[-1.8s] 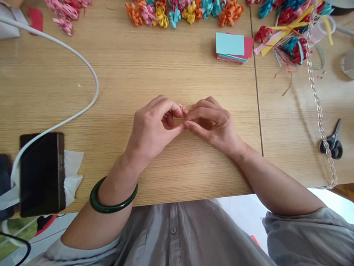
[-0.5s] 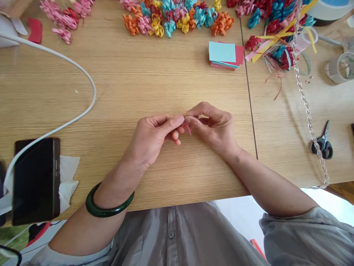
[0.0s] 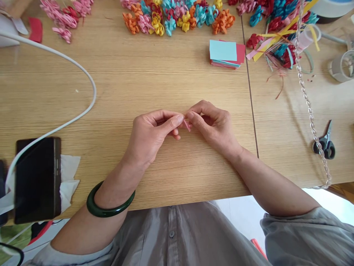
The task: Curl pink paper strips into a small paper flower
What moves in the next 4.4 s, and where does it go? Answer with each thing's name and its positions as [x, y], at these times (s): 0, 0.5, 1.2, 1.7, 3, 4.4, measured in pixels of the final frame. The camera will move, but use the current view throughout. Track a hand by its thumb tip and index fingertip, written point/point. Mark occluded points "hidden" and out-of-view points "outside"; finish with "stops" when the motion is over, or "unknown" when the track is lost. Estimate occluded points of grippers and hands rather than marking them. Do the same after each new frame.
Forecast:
small pink paper flower: [186, 123] [186, 125] [187, 122] [187, 124] [186, 118] [185, 103]
right hand: [183, 113]/[189, 126] [181, 117]/[186, 130] [185, 112]/[188, 123] [185, 113]/[187, 125] [191, 104]/[188, 107] [184, 112]/[187, 117]

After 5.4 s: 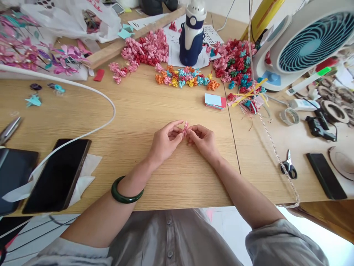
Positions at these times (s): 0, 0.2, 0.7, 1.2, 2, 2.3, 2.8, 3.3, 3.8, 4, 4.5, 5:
small pink paper flower: [185, 129] [187, 129] [185, 133] [184, 131] [184, 138] [182, 136] [182, 138] [182, 136] [183, 137] [182, 137] stops
left hand: [186, 134]/[185, 122] [187, 134]/[186, 122] [185, 128]/[187, 126] [182, 125]/[181, 127] [187, 131]/[183, 131] [185, 130]/[183, 131] [186, 130]/[188, 130] [188, 132]/[185, 139] [187, 130]/[184, 140] [188, 129]/[184, 139] [187, 130]/[183, 136] [185, 130]/[182, 138]
right hand: [183, 129]/[186, 133] [187, 128]/[189, 128] [186, 129]/[189, 132] [181, 131]/[184, 130] [181, 132]/[184, 135] [183, 130]/[186, 134] [183, 131]/[186, 135] [183, 131]/[187, 135] [186, 132]/[188, 134] [187, 133]/[186, 135] [190, 134]/[180, 131] [184, 131]/[187, 134]

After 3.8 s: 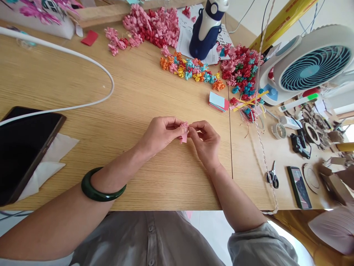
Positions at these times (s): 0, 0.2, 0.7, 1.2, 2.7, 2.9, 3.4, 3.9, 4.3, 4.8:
left hand: [190, 125]/[185, 136] [192, 124]/[185, 135] [192, 125]/[186, 132] [188, 125]/[183, 134] [188, 126]/[186, 116] [189, 126]/[187, 113] [186, 126]/[185, 111] [186, 127]/[186, 109] [193, 132]/[189, 131] [189, 128]/[185, 136]
right hand: [188, 127]/[189, 130] [189, 129]/[187, 131] [192, 131]/[182, 126] [186, 127]/[188, 130] [188, 131]/[183, 132] [189, 130]/[182, 129] [185, 127]/[187, 128] [187, 127]/[189, 130] stops

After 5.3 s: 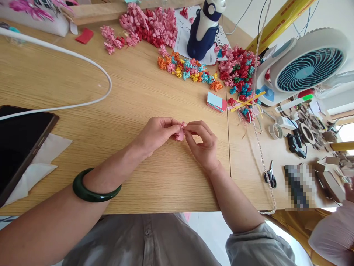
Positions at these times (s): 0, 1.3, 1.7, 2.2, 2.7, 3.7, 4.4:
left hand: [186, 127]/[182, 136] [192, 133]/[189, 129] [190, 132]/[188, 129] [191, 131]/[182, 129] [188, 127]/[185, 123] [183, 124]/[177, 112] [187, 129]/[183, 116]
right hand: [185, 131]/[182, 132] [188, 125]/[189, 129] [187, 124]/[190, 130] [187, 124]/[190, 130] [184, 126]/[186, 131] [185, 125]/[184, 127] [186, 129]/[186, 134]

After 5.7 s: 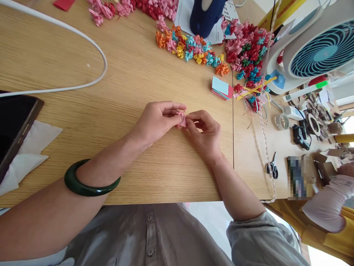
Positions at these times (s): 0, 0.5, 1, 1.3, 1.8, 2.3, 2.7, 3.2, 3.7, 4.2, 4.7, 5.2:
left hand: [186, 117]/[189, 109] [185, 116]/[187, 106] [187, 118]/[189, 111] [186, 119]/[190, 112] [186, 115]/[188, 111] [183, 115]/[184, 103] [187, 120]/[189, 101] [186, 119]/[189, 110] [183, 117]/[184, 117] [185, 118]/[190, 116] [185, 117]/[184, 119] [188, 118]/[186, 120]

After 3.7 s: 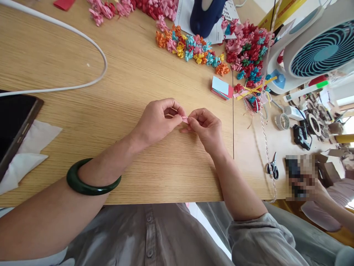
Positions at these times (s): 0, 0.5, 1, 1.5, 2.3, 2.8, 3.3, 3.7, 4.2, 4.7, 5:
small pink paper flower: [184, 119] [184, 119] [184, 119] [185, 118] [183, 120] [181, 122] [179, 117] [177, 118] [178, 117] [180, 122] [178, 122]
right hand: [184, 117]/[190, 120] [184, 119]/[188, 120] [184, 114]/[187, 120] [183, 117]/[187, 122] [182, 117]/[187, 120] [182, 121]/[186, 122] [179, 124]/[183, 124] [177, 120]/[184, 122] [179, 119]/[185, 123] [184, 123]/[182, 128] [181, 122]/[179, 123]

